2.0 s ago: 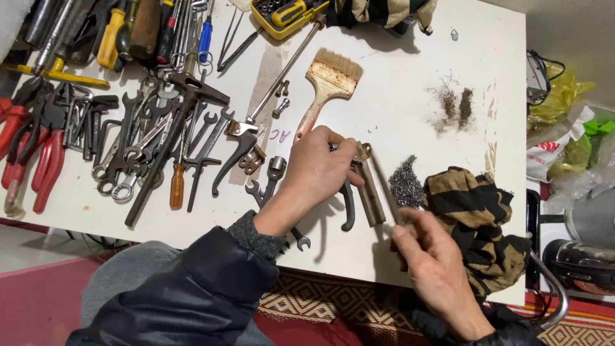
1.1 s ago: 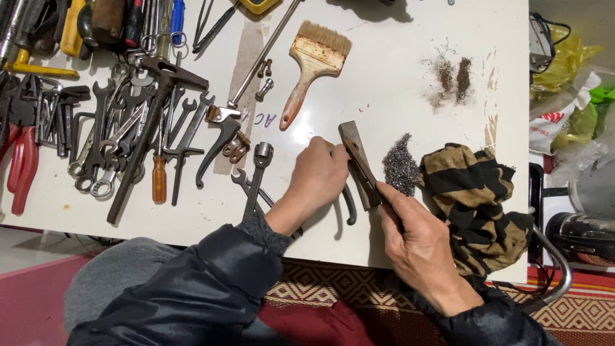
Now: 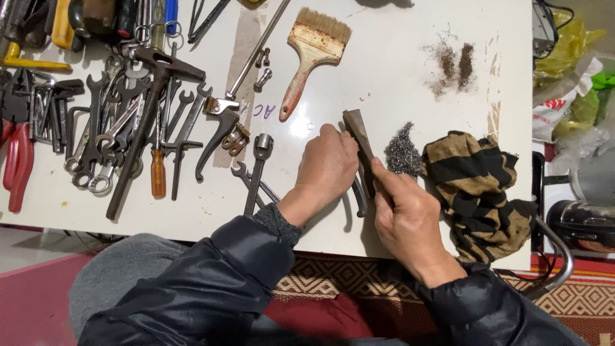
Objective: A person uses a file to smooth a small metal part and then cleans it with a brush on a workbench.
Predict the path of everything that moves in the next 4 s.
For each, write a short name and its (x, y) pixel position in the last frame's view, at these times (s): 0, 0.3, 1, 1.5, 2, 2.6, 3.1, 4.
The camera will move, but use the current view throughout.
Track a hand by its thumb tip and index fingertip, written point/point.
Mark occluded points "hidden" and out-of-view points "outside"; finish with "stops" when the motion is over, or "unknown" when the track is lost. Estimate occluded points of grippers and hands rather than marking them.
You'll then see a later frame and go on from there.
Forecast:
flat metal hand file: (368, 159) (366, 155) (369, 159) (366, 146) (392, 153) (385, 178) (392, 179) (390, 183)
right hand: (382, 185)/(370, 167) (386, 184)/(374, 166) (382, 185)/(374, 172) (383, 175)/(372, 160) (403, 183)/(400, 159) (394, 211)/(392, 184) (399, 214)/(405, 181) (405, 216)/(398, 189)

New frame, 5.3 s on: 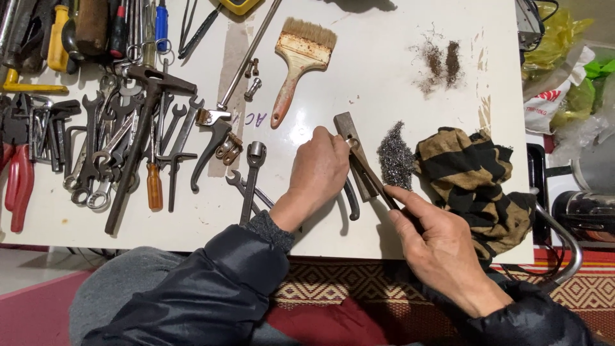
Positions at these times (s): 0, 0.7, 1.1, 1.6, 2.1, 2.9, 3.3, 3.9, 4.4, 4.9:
flat metal hand file: (378, 185) (376, 189) (372, 184) (369, 183) (375, 184) (369, 175) (384, 177) (372, 181) stops
left hand: (336, 139)/(333, 153) (335, 144)/(341, 152) (335, 143)/(337, 150) (337, 155)/(329, 160) (337, 155)/(331, 154) (333, 152)/(335, 161) (334, 150)/(336, 161) (334, 155)/(334, 161) (338, 142)/(337, 156) (334, 153)/(333, 156)
right hand: (394, 217)/(386, 189) (388, 224)/(385, 191) (381, 219)/(378, 187) (385, 219)/(378, 185) (391, 216)/(377, 200) (380, 209)/(376, 176) (403, 214)/(394, 183) (384, 210)/(378, 185) (385, 212)/(377, 185) (386, 217)/(381, 186)

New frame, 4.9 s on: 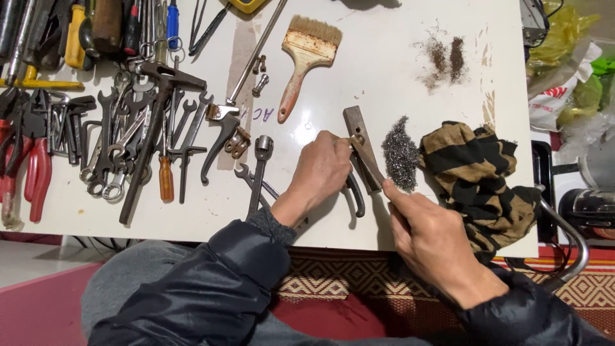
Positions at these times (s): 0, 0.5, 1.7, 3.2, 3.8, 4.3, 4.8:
right hand: (392, 212)/(387, 181) (393, 215)/(386, 187) (388, 207)/(385, 180) (390, 192)/(377, 179) (392, 205)/(386, 181) (394, 207)/(386, 184) (402, 213)/(389, 184)

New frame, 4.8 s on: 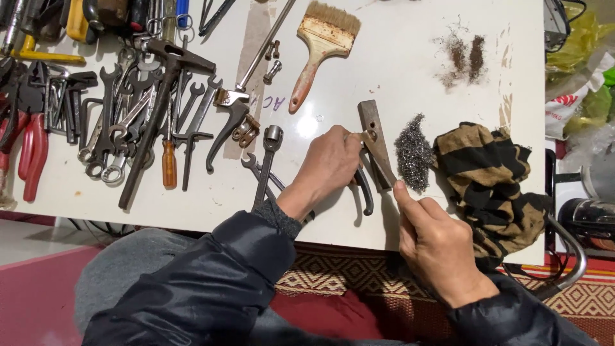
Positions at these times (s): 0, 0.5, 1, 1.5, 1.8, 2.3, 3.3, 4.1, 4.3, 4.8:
right hand: (409, 213)/(399, 182) (408, 210)/(398, 182) (399, 207)/(395, 188) (422, 222)/(397, 188) (421, 211)/(406, 186) (425, 213)/(403, 187) (421, 209)/(402, 188) (407, 205)/(401, 185) (399, 207)/(391, 193) (401, 209)/(399, 184)

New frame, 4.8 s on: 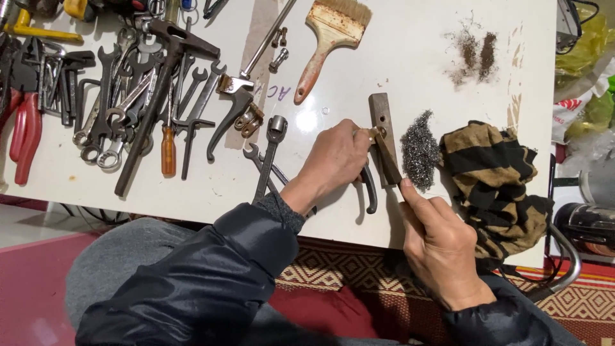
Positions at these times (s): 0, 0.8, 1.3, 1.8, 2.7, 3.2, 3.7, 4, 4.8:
left hand: (361, 135)/(359, 149) (365, 138)/(361, 147) (360, 141)/(357, 149) (364, 132)/(361, 150) (367, 130)/(363, 146) (360, 132)/(359, 142) (366, 132)/(362, 148) (365, 130)/(362, 149) (365, 147)/(367, 137)
right hand: (406, 207)/(406, 181) (414, 208)/(405, 184) (409, 204)/(405, 181) (406, 204)/(406, 178) (408, 202)/(406, 177) (406, 198)/(403, 178) (405, 201)/(406, 177) (410, 202)/(409, 178) (428, 212)/(406, 176)

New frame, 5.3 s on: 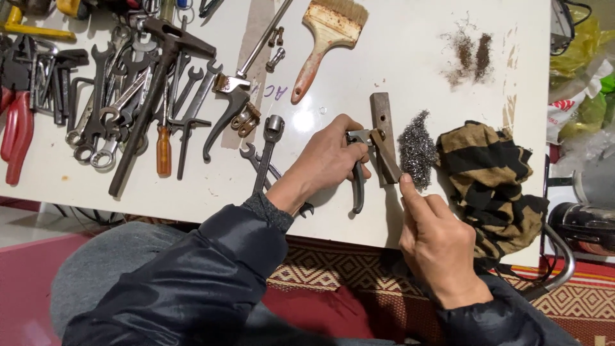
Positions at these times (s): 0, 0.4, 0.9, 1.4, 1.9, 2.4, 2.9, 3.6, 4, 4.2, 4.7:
right hand: (419, 208)/(405, 178) (410, 211)/(406, 183) (410, 210)/(405, 184) (403, 210)/(401, 181) (410, 210)/(401, 183) (407, 206)/(402, 183) (403, 209)/(400, 183) (402, 213)/(401, 187) (402, 212)/(401, 185) (394, 214)/(399, 189) (403, 209)/(400, 185)

